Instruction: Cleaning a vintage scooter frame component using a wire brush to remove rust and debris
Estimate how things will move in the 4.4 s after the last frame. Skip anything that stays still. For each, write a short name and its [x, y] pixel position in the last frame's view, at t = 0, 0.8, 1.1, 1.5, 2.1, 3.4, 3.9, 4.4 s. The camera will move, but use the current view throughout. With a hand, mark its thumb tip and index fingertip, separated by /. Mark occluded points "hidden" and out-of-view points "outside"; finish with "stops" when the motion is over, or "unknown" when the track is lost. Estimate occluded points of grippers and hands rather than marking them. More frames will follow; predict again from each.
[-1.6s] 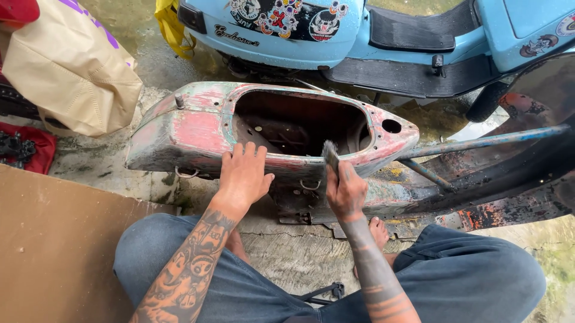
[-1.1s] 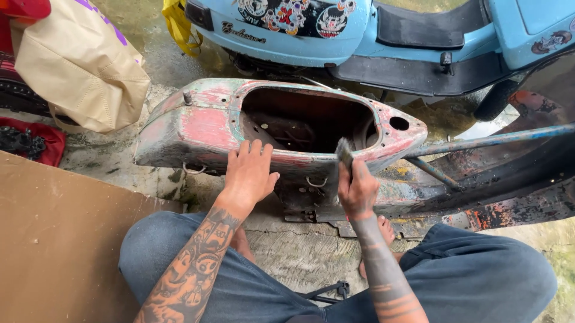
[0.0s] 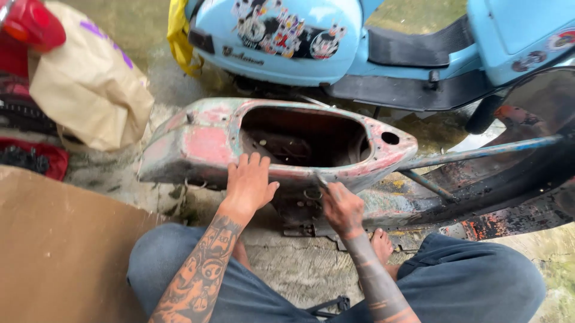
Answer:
wire brush with red handle: [329, 192] [356, 214] [328, 231] [318, 229] [411, 182] [412, 168] [420, 166] [412, 175]
left hand: [274, 186]/[263, 162] [271, 185]/[260, 166] [273, 187]/[261, 167] [272, 188]/[260, 167] [273, 189]/[261, 166] [277, 192]/[265, 174] stops
right hand: [321, 187]/[325, 191] [376, 190]/[376, 196] [343, 208]/[345, 211] [327, 204]/[326, 212] [395, 160]/[400, 170] [377, 170]/[376, 170] [387, 157]/[388, 160] [382, 160]/[393, 161]

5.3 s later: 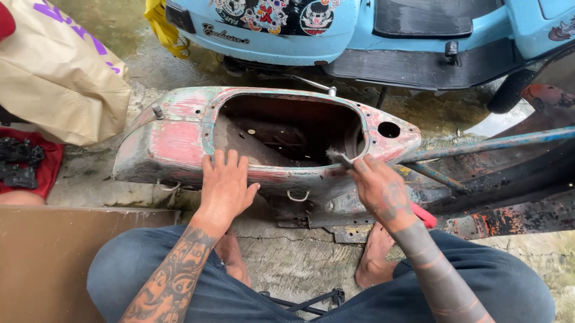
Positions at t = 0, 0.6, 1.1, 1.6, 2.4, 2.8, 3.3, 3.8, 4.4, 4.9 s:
wire brush with red handle: [385, 189] [404, 172] [428, 159] [400, 163] [420, 155] [426, 156] [385, 169] [404, 159] [397, 166] [387, 166]
right hand: [347, 172]/[356, 174] [376, 166]/[379, 163] [397, 158]/[391, 151] [369, 170]/[364, 158] [374, 159]/[378, 155] [378, 158]/[382, 155] [342, 179]/[345, 176] [365, 164]/[371, 161] [354, 172]/[358, 169] [345, 178]/[351, 173]

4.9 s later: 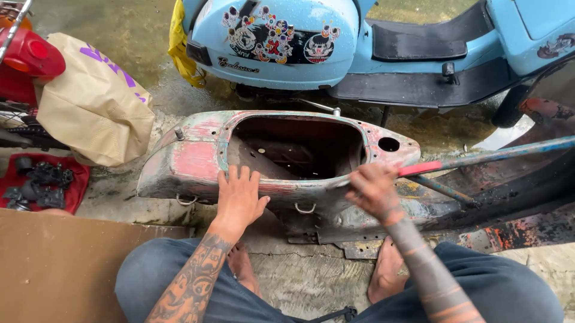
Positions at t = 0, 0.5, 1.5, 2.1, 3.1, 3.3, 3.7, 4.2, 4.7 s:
wire brush with red handle: [386, 175] [422, 162] [392, 173] [428, 168] [396, 160] [406, 165] [394, 177] [396, 171] [427, 161]
right hand: [347, 188]/[352, 183] [380, 164]/[387, 162] [351, 185]/[355, 183] [384, 166]/[392, 165] [362, 170]/[362, 167] [367, 172]/[370, 167] [360, 185]/[363, 180] [362, 180]/[363, 174] [385, 161]/[390, 159]

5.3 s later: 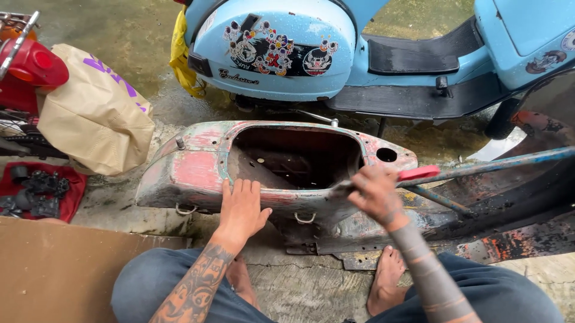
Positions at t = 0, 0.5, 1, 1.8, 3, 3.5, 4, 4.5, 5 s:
wire brush with red handle: [388, 179] [420, 173] [389, 182] [380, 180] [389, 181] [443, 180] [377, 253] [371, 250] [355, 220]
left hand: [268, 211]/[254, 190] [268, 211]/[255, 191] [264, 213]/[252, 193] [265, 213]/[252, 192] [264, 211]/[251, 191] [264, 209]/[251, 186] [350, 289]/[346, 295] [335, 292]/[325, 288] [290, 195]/[266, 191]
right hand: [353, 190]/[356, 189] [379, 175]/[382, 173] [351, 195]/[355, 194] [343, 197]/[345, 199] [356, 192]/[357, 190] [424, 164]/[427, 160] [397, 225]/[393, 226] [354, 263]/[360, 247] [352, 243]/[362, 218]

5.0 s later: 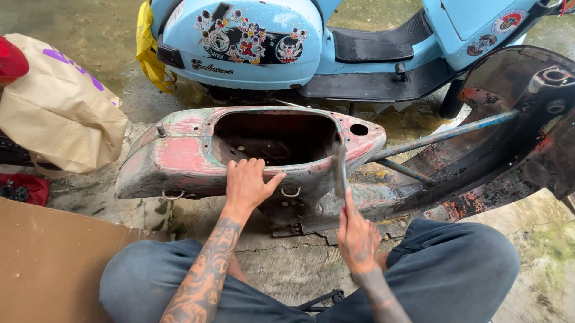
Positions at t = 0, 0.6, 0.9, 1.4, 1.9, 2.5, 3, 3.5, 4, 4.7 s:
wire brush with red handle: [344, 190] [354, 209] [346, 156] [353, 180] [355, 215] [346, 220] [346, 165] [351, 190] [361, 183] [368, 170]
right hand: [343, 212]/[351, 188] [350, 234]/[357, 210] [344, 174]/[346, 151] [353, 198]/[355, 174] [354, 235]/[358, 209] [343, 245]/[351, 221] [341, 187]/[349, 162] [345, 208]/[355, 185] [358, 199]/[367, 178] [360, 188]/[375, 166]

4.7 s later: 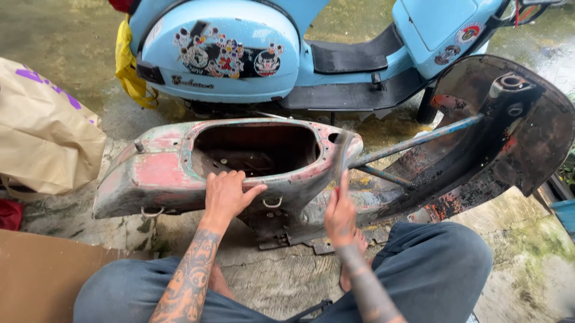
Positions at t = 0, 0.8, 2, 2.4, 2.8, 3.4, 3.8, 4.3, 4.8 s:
wire brush with red handle: [341, 176] [343, 170] [330, 173] [347, 163] [322, 196] [356, 171] [417, 153] [412, 156] [390, 163]
left hand: [265, 186]/[240, 189] [264, 189]/[239, 191] [263, 188]/[238, 187] [263, 187]/[239, 189] [262, 189]/[237, 189] [262, 188]/[239, 187] [270, 204]/[267, 174] [308, 192]/[315, 167] [286, 194]/[289, 173]
right hand: [334, 194]/[347, 171] [337, 186]/[348, 164] [326, 192]/[337, 167] [340, 178]/[352, 154] [321, 215]/[330, 191] [354, 185]/[362, 163] [411, 164]/[427, 145] [407, 167]/[421, 147] [388, 174]/[396, 151]

